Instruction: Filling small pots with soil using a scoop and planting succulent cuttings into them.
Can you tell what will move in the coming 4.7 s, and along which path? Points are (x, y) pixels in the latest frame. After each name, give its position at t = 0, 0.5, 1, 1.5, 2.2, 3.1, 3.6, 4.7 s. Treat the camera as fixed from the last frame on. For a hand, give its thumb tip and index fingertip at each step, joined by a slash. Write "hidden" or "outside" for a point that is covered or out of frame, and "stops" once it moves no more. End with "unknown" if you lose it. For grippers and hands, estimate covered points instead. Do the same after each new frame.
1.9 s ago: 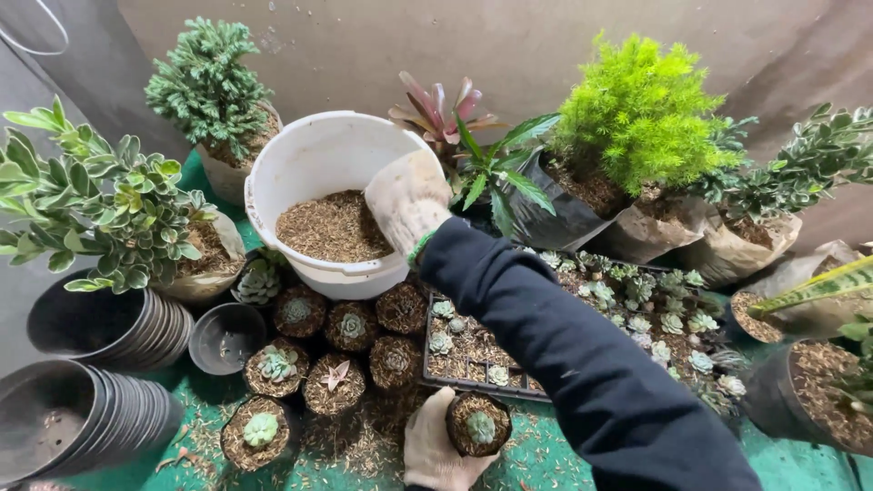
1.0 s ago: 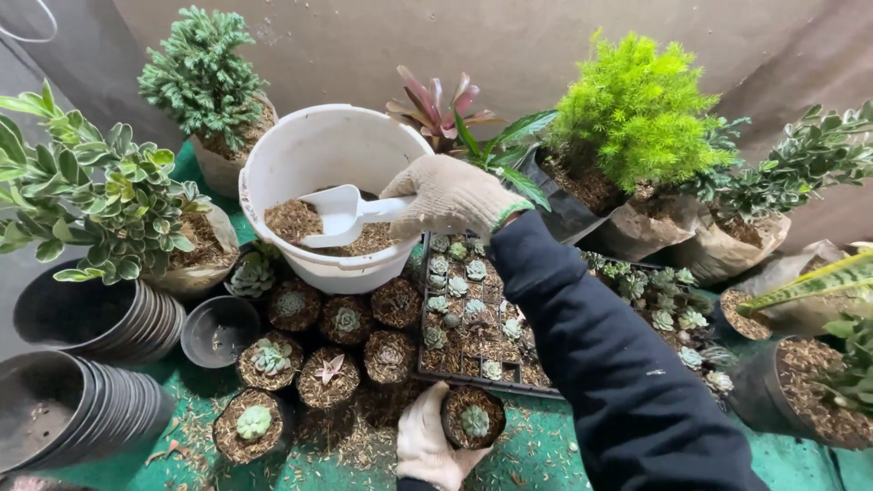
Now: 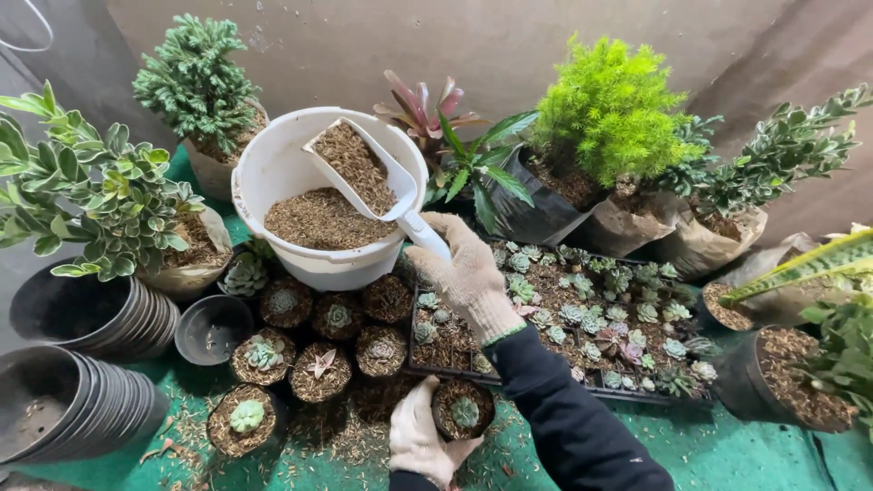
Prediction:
white plastic scoop: (378, 184) (379, 195) (434, 216) (552, 378) (551, 400) (555, 399) (557, 402) (565, 421)
right hand: (413, 253)/(419, 220) (416, 252)/(418, 223) (480, 278)/(481, 245) (603, 425)/(600, 390) (611, 440)/(605, 406) (615, 440)/(609, 405) (619, 444)/(613, 406) (631, 459)/(621, 418)

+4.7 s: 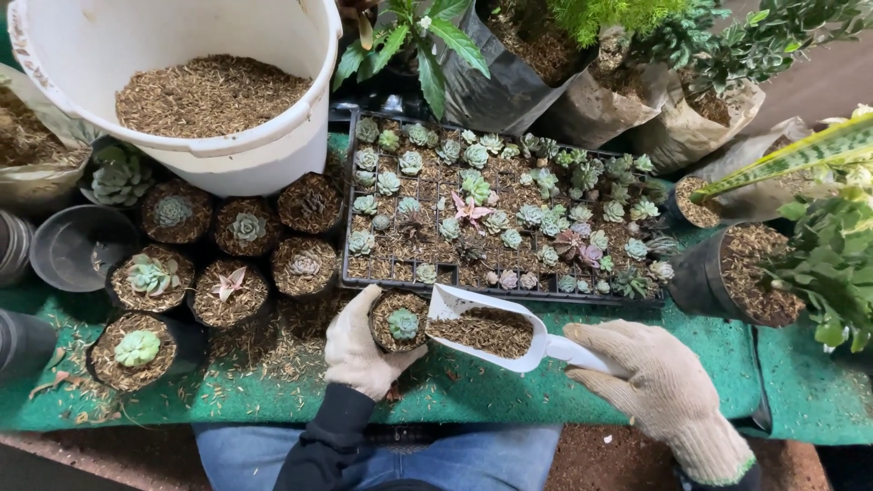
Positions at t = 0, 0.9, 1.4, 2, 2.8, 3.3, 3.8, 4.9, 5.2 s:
left hand: (422, 347)/(372, 289) (423, 347)/(372, 289) (415, 355)/(374, 288) (422, 354)/(370, 290) (417, 359)/(392, 287) (419, 355)/(390, 290) (425, 347)/(380, 293) (415, 364)/(392, 285) (425, 353)/(393, 286)
right hand: (573, 373)/(569, 331) (575, 366)/(572, 327) (578, 373)/(572, 334) (575, 368)/(571, 326) (577, 377)/(571, 334) (578, 381)/(574, 336) (577, 385)/(573, 339) (579, 389)/(575, 346) (577, 393)/(574, 352)

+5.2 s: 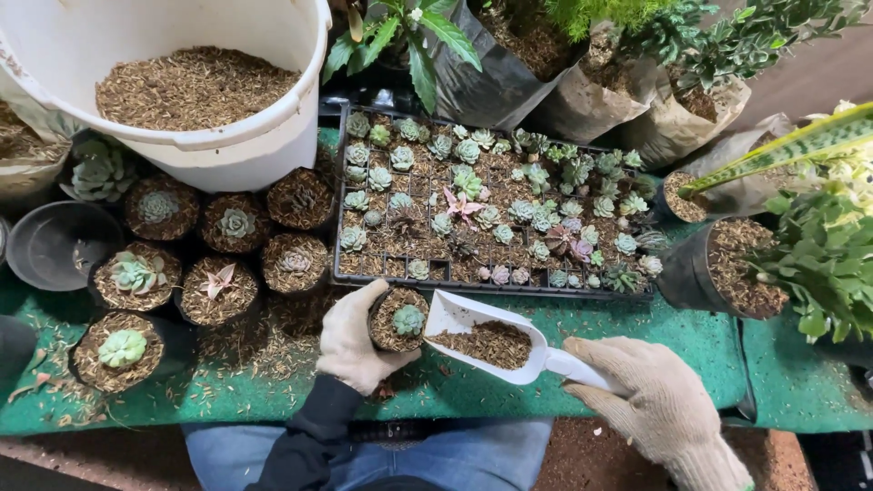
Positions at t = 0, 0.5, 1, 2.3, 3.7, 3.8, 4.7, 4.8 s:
left hand: (419, 349)/(385, 282) (433, 341)/(363, 288) (397, 363)/(384, 284) (418, 345)/(362, 298) (417, 356)/(394, 283) (417, 355)/(389, 284) (433, 340)/(371, 292) (434, 340)/(370, 292)
right hand: (571, 387)/(567, 346) (572, 384)/(570, 342) (571, 385)/(569, 343) (572, 395)/(569, 350) (567, 405)/(563, 359) (566, 404)/(563, 360) (569, 404)/(569, 369) (570, 402)/(570, 366)

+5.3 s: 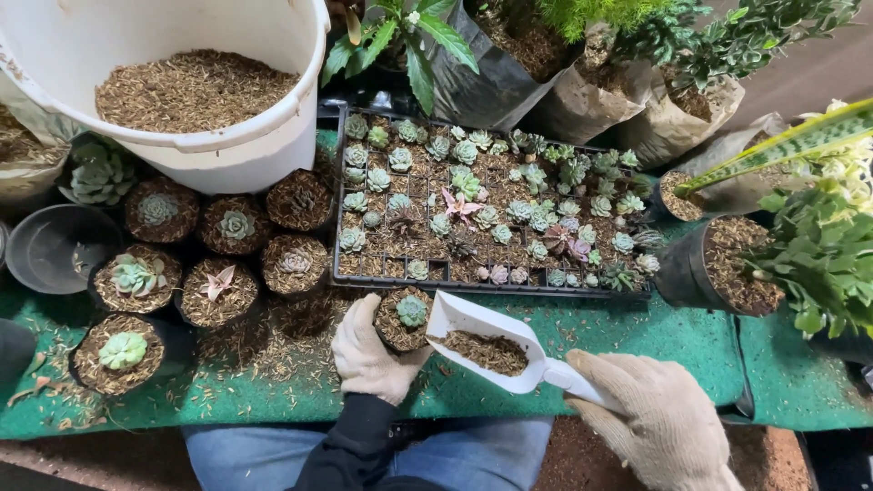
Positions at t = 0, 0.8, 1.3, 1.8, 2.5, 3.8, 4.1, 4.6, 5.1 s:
left hand: (429, 339)/(370, 299) (423, 359)/(392, 285) (437, 341)/(377, 294) (438, 341)/(377, 297) (438, 340)/(377, 296) (436, 340)/(377, 292) (435, 345)/(377, 292) (437, 347)/(378, 290) (428, 352)/(384, 285)

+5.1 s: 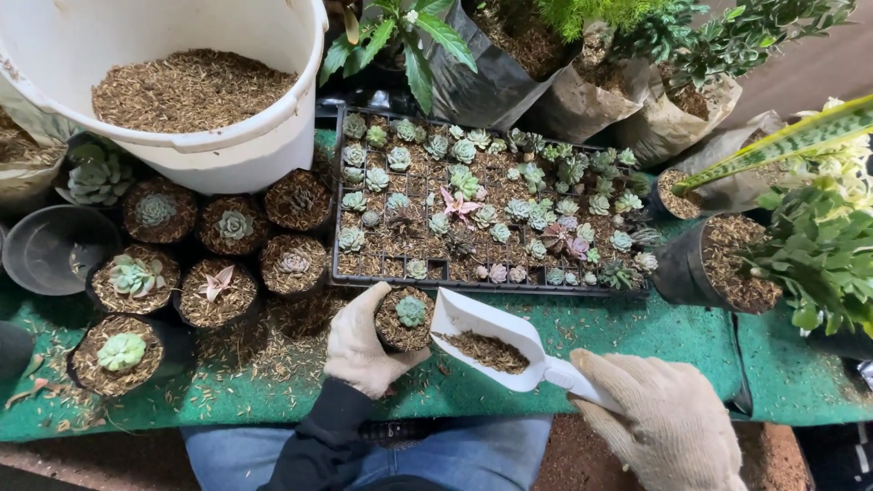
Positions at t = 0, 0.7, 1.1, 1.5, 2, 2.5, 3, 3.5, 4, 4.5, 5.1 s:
white plastic scoop: (507, 349) (508, 348) (507, 354) (505, 361) (509, 356) (505, 362) (505, 359) (501, 366) (503, 366) (504, 366) (497, 370)
left hand: (427, 350)/(382, 284) (412, 356)/(397, 283) (419, 357)/(394, 284) (437, 342)/(369, 301) (421, 366)/(399, 284) (436, 344)/(379, 297) (439, 340)/(375, 299) (418, 379)/(406, 286) (415, 327)/(402, 294) (432, 353)/(390, 297) (434, 354)/(390, 294)
right hand: (576, 408)/(577, 363) (573, 401)/(575, 362) (577, 409)/(577, 363) (574, 414)/(575, 371) (577, 416)/(577, 369) (573, 418)/(575, 375) (573, 418)/(574, 379) (570, 424)/(572, 385) (573, 426)/(574, 386) (576, 427)/(573, 386) (569, 425)/(567, 386)

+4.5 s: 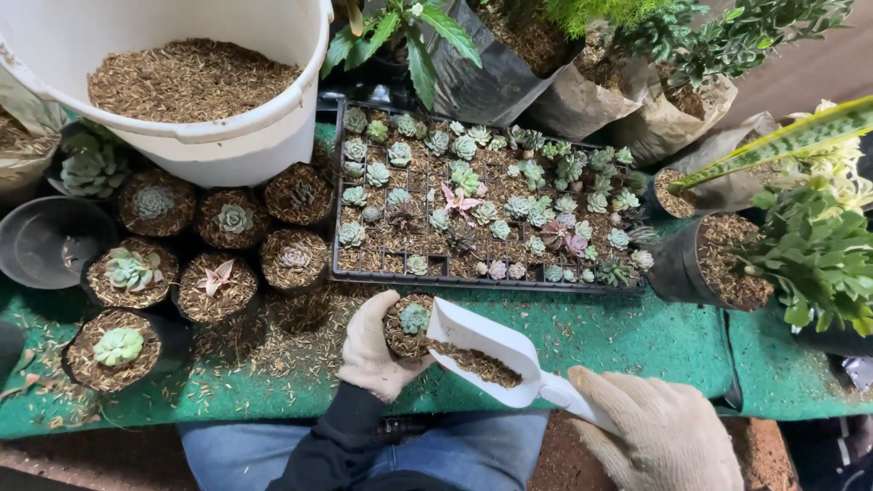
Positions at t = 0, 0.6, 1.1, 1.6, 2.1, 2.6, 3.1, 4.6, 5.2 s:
white plastic scoop: (505, 363) (498, 366) (488, 361) (483, 361) (504, 368) (514, 363) (523, 343) (515, 323) (524, 351)
right hand: (577, 424)/(573, 383) (570, 422)/(568, 383) (560, 416)/(558, 377) (559, 411)/(554, 376) (583, 424)/(574, 380) (597, 425)/(588, 376) (590, 400)/(593, 361) (588, 373)/(587, 340) (605, 408)/(595, 365)

